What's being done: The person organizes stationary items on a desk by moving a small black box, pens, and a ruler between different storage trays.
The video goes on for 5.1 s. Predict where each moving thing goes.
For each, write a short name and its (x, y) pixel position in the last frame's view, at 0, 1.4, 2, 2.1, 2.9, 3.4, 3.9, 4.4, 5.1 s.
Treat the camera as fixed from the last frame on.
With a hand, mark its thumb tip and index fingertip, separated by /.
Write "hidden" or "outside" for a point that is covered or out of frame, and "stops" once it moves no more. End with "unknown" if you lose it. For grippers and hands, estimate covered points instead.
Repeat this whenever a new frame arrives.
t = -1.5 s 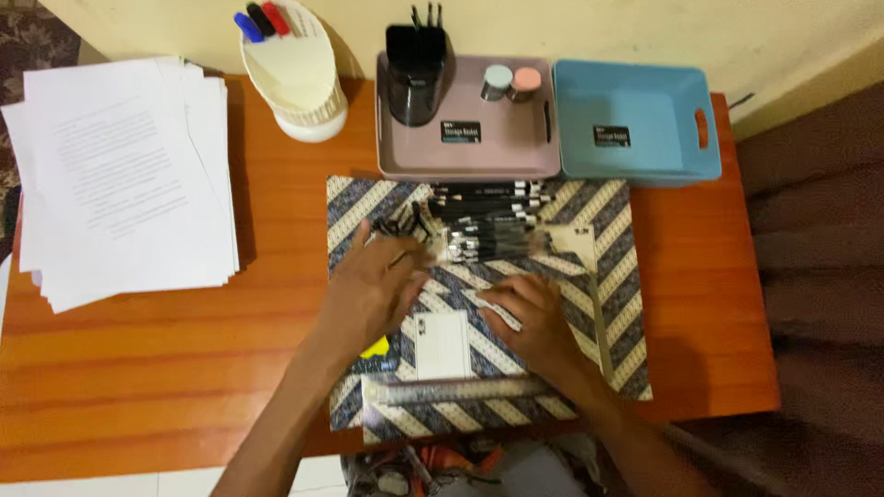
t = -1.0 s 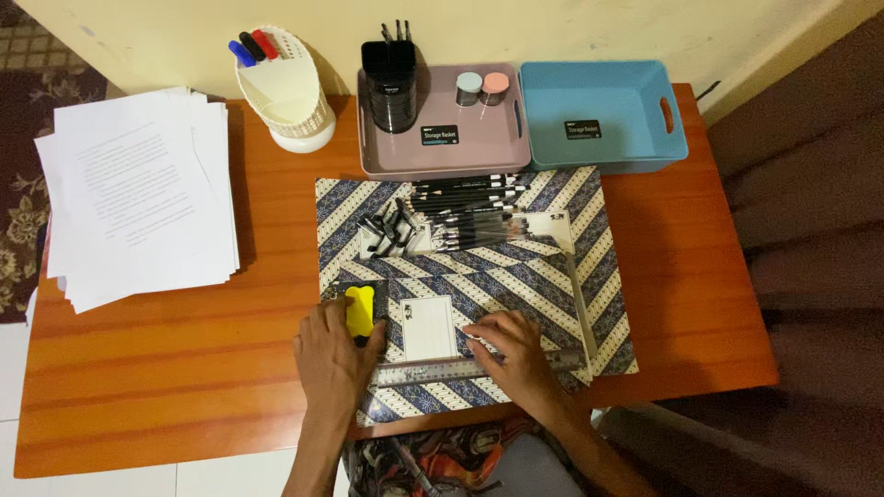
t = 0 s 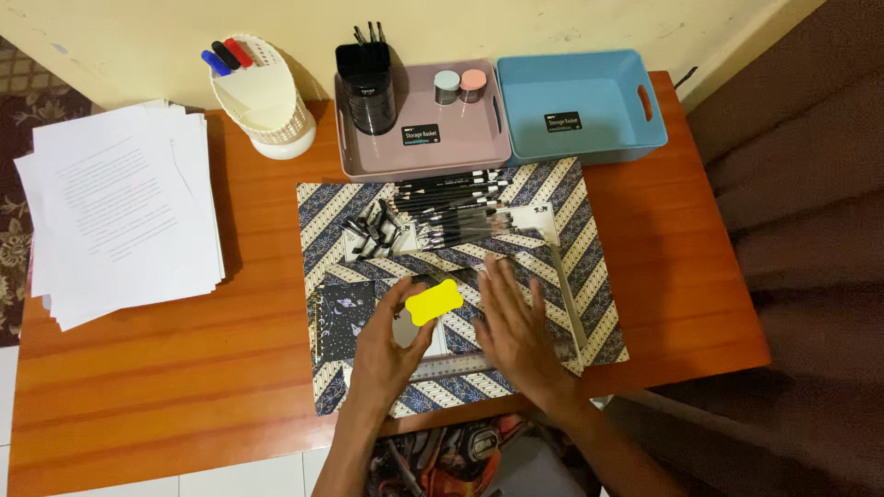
yellow and black whiteboard eraser: (434, 302) (460, 298) (460, 303) (458, 303) (446, 303) (452, 299) (453, 301) (464, 288) (460, 299)
left hand: (435, 323)/(407, 278) (461, 339)/(441, 283) (459, 338)/(428, 284) (460, 338)/(422, 283) (448, 313)/(441, 296) (448, 312)/(440, 296) (450, 313)/(444, 292) (478, 338)/(426, 268) (457, 319)/(448, 281)
right hand: (471, 316)/(486, 271) (465, 314)/(462, 288) (467, 318)/(462, 290) (468, 317)/(464, 292) (457, 331)/(463, 283) (457, 344)/(478, 269) (468, 315)/(464, 282) (480, 300)/(477, 279) (463, 323)/(482, 265)

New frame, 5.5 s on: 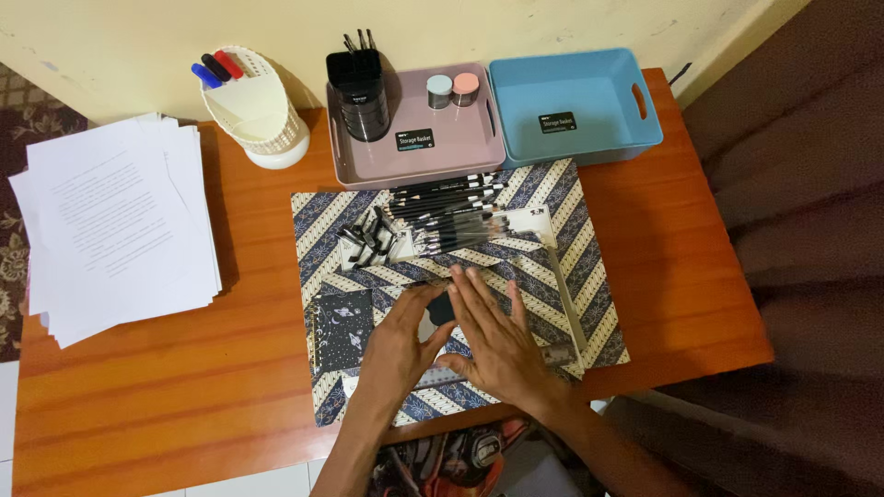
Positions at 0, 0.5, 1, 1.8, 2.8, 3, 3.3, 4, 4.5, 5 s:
yellow and black whiteboard eraser: (445, 306) (451, 303) (462, 294) (458, 307) (461, 299) (462, 298) (444, 291) (282, 174) (248, 99) (247, 109)
left hand: (453, 326)/(440, 289) (453, 326)/(436, 283) (461, 332)/(445, 283) (449, 319)/(446, 296) (461, 325)/(447, 281) (458, 328)/(449, 285) (428, 317)/(417, 283) (263, 186)/(244, 156) (215, 95)/(206, 84) (217, 107)/(209, 89)
right hand: (442, 362)/(453, 286) (468, 321)/(463, 278) (468, 317)/(467, 275) (462, 326)/(472, 274) (470, 314)/(466, 282) (465, 311)/(460, 280) (459, 303)/(455, 268) (277, 179)/(263, 150) (243, 94)/(223, 76) (246, 102)/(231, 89)

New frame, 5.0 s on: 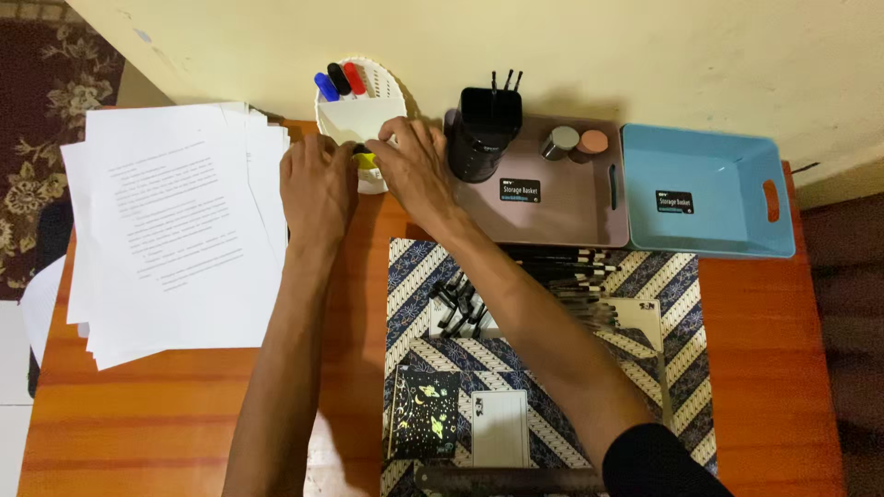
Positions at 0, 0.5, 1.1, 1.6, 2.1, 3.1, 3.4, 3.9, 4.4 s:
yellow and black whiteboard eraser: (365, 156) (366, 176) stops
small black space-pattern spiral notebook: (425, 414) (425, 414) (426, 412) (452, 418) (534, 412) (534, 407) (526, 406) (536, 408) (540, 412)
left hand: (351, 164)/(349, 146) (400, 364)/(363, 341) (453, 476)/(396, 428) (469, 480)/(441, 442) (526, 444)/(534, 441) (521, 429)/(529, 441) (522, 427)/(529, 440) (522, 430)/(534, 435) (547, 450)/(518, 397)
right hand: (380, 162)/(369, 147) (449, 339)/(444, 313) (451, 446)/(458, 389) (471, 456)/(483, 392) (574, 430)/(582, 382) (567, 463)/(622, 415) (540, 493)/(584, 441) (596, 458)/(613, 418) (592, 451)/(594, 394)

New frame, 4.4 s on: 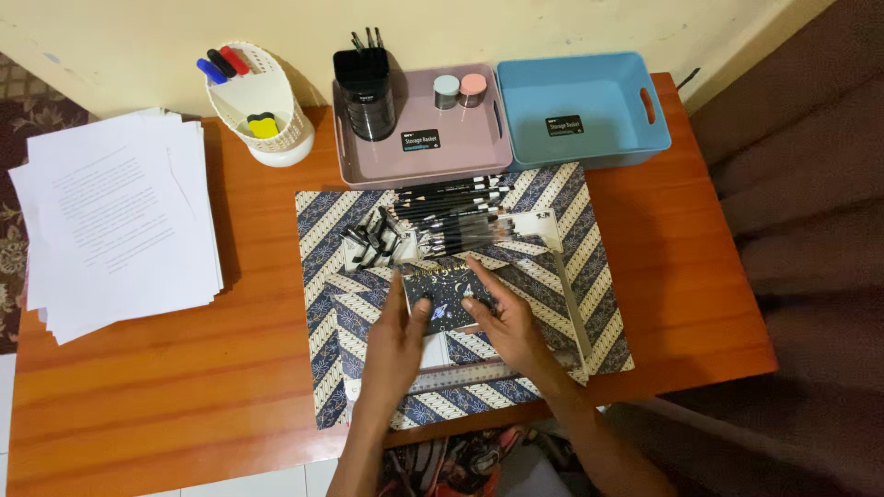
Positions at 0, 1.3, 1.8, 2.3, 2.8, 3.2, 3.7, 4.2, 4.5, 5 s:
small black space-pattern spiral notebook: (446, 297) (454, 292) (454, 299) (442, 296) (448, 295) (465, 294) (457, 296) (464, 295) stops
left hand: (427, 304)/(406, 273) (450, 329)/(431, 276) (433, 302)/(406, 264) (437, 303)/(434, 280) (430, 307)/(422, 286) (464, 324)/(453, 278) (447, 324)/(423, 273) (470, 342)/(418, 273) (466, 341)/(421, 279) (454, 327)/(435, 279)
right hand: (468, 299)/(470, 257) (473, 295)/(480, 252) (478, 305)/(492, 254) (438, 339)/(444, 283) (483, 308)/(494, 258) (467, 305)/(464, 287) (473, 308)/(468, 289) (482, 301)/(479, 282) (485, 301)/(483, 280) (476, 309)/(471, 289)

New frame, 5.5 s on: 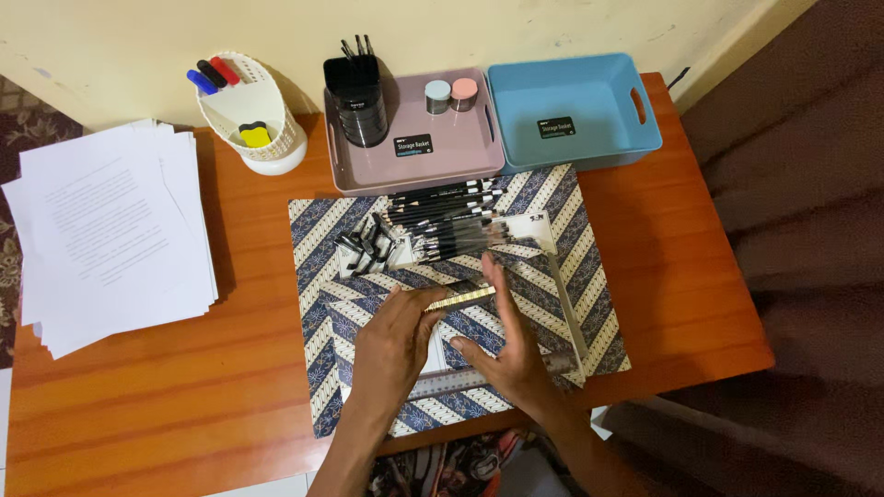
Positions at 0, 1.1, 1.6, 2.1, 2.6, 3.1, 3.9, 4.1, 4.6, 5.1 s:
small black space-pattern spiral notebook: (457, 297) (428, 291) (455, 281) (461, 284) (436, 294) (443, 296) (460, 304) (449, 301) (449, 314) (448, 300)
left hand: (444, 311)/(443, 292) (433, 323)/(431, 319) (452, 331)/(454, 292) (412, 325)/(386, 272) (435, 309)/(411, 267) (431, 313)/(400, 270) (456, 338)/(447, 277) (438, 336)/(414, 269) (435, 304)/(423, 277) (440, 310)/(435, 293)
right hand: (453, 341)/(501, 263) (465, 331)/(475, 281) (483, 299)/(491, 261) (490, 302)/(501, 263) (443, 330)/(454, 274) (474, 319)/(488, 253) (485, 302)/(464, 271) (498, 296)/(469, 267) (486, 306)/(465, 280) (444, 343)/(451, 284)

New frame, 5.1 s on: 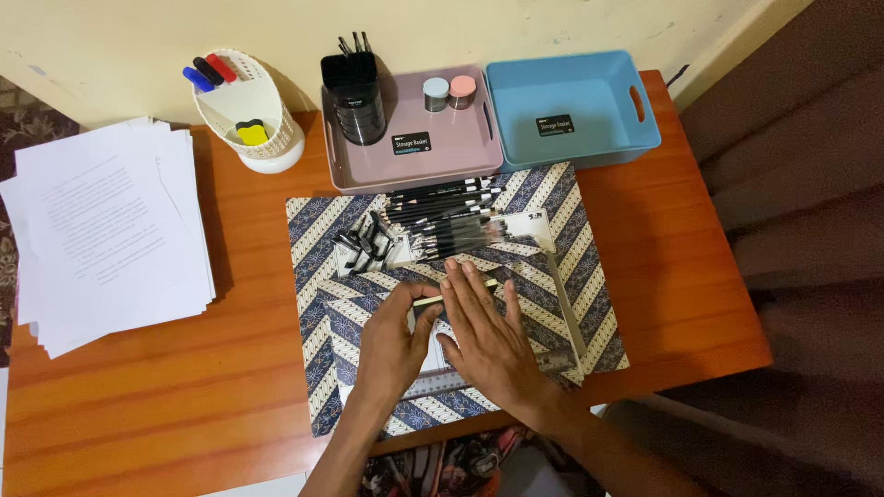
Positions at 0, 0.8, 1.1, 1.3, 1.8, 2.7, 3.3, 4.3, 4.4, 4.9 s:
small black space-pattern spiral notebook: (445, 297) (449, 299) (452, 299) (442, 296) (441, 297) (445, 299) (456, 278) (201, 73) (202, 67) (218, 76)
left hand: (437, 307)/(432, 290) (445, 319)/(434, 287) (458, 334)/(440, 280) (429, 321)/(402, 274) (445, 327)/(400, 273) (423, 320)/(426, 302) (452, 340)/(438, 302) (180, 77)/(171, 65) (179, 72)/(170, 57) (192, 77)/(187, 68)
right hand: (441, 339)/(448, 280) (476, 301)/(467, 291) (467, 302)/(461, 288) (467, 296)/(465, 284) (465, 301)/(464, 282) (460, 315)/(474, 250) (462, 278)/(453, 243) (227, 79)/(214, 62) (231, 75)/(220, 59) (245, 71)/(231, 57)

